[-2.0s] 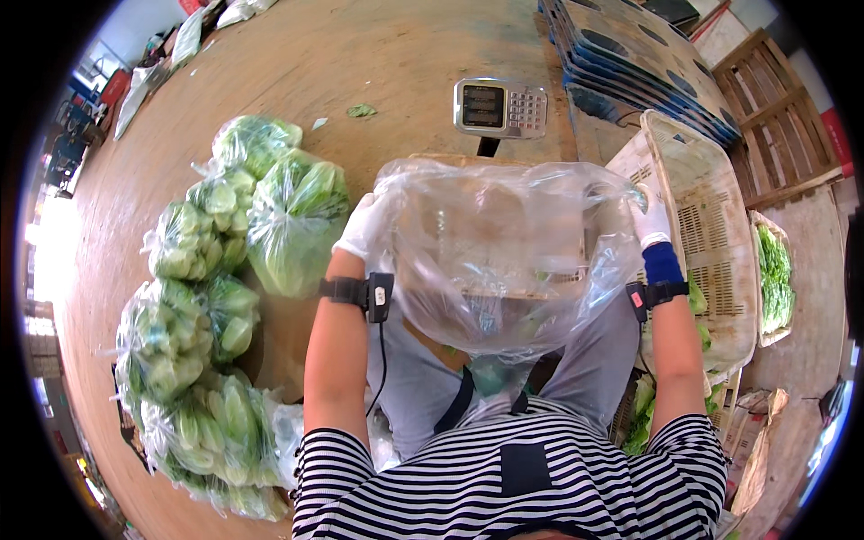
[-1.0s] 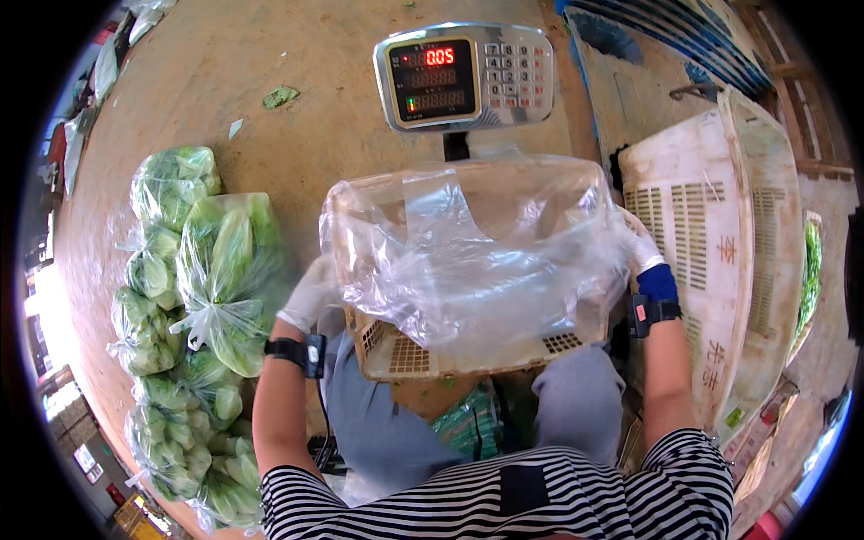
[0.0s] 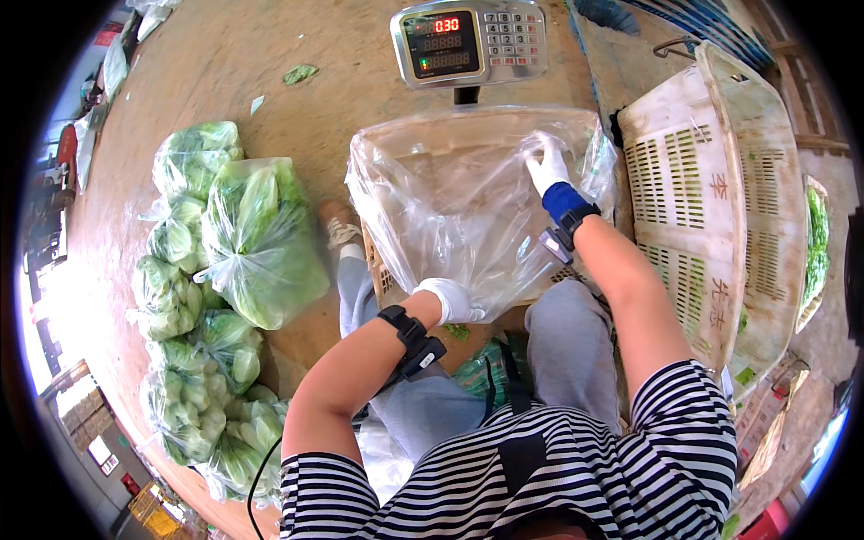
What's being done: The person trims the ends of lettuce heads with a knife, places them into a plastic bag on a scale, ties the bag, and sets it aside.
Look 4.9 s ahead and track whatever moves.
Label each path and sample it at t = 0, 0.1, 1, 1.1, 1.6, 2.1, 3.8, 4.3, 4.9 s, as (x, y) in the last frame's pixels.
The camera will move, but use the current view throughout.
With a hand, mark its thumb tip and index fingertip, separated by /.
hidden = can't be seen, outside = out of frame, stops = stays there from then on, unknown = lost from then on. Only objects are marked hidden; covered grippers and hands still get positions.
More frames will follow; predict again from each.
clear plastic bag: (475, 209) (479, 202) (498, 183) (511, 187) (536, 201) (532, 198) (502, 180) (535, 200) (535, 200)
pale green lettuce head: hidden hidden (729, 327) (729, 327) (676, 300) (650, 285) (516, 162) stops
large leafy lettuce head: hidden hidden (732, 294) (732, 294) (732, 294) (732, 294) (738, 293) (771, 254) (642, 207)
left hand: (483, 315)/(460, 303) (489, 296)/(468, 281) (516, 310)/(516, 271) (512, 315)/(515, 269) (468, 302)/(453, 266) (481, 309)/(463, 275) (494, 166)/(464, 158) (747, 237)/(734, 215) (603, 188)/(610, 176)
right hand: (527, 157)/(539, 142) (520, 174)/(532, 152) (614, 252)/(603, 231) (681, 332)/(674, 303) (713, 359)/(715, 335) (690, 340)/(687, 312) (756, 317)/(742, 310) (765, 301)/(779, 218) (752, 276)/(745, 254)

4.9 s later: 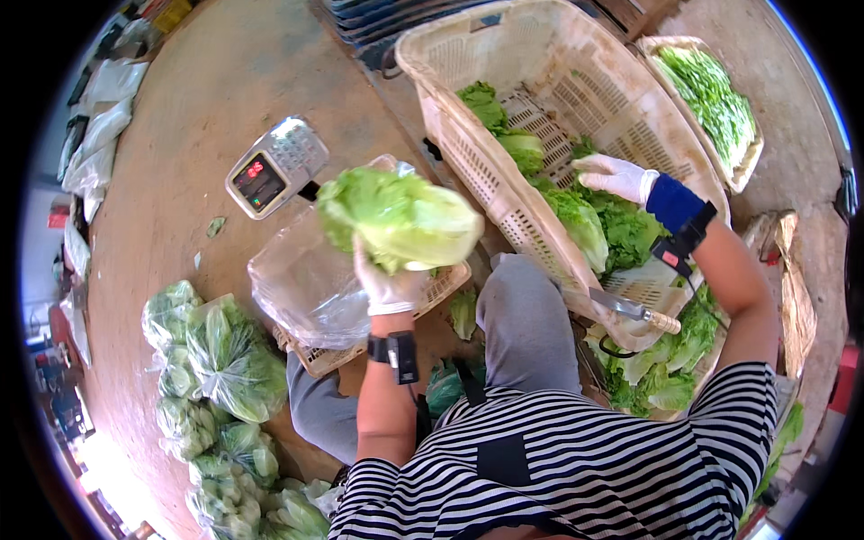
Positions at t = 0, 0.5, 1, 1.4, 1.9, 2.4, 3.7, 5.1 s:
clear plastic bag: (321, 277) (321, 277) (336, 267) (329, 275) (321, 281) (319, 267) (355, 248) (330, 253)
large leafy lettuce head: (398, 220) (359, 262) (373, 258) (373, 258) (373, 258) (373, 258) (373, 258) hidden
slender green lettuce head: (575, 224) (574, 220) (609, 182) (389, 106) (378, 271) (406, 290) (399, 278) hidden
ruffled green lettuce head: (521, 151) (521, 151) hidden hidden hidden hidden (506, 145) (458, 369)
left hand: (360, 230)/(381, 211) (337, 283)/(348, 271) (391, 286)/(386, 297) (423, 274)/(417, 284) (435, 291)/(433, 293) (424, 299)/(424, 298) (357, 325)/(351, 309) (430, 370)/(446, 351)
right hand: (582, 180)/(575, 164) (582, 258)/(594, 226) (643, 191)/(636, 195) (434, 171)/(416, 146) (399, 253)/(382, 241) (434, 284)/(431, 275) (515, 157)/(523, 156) (623, 312)/(609, 311)

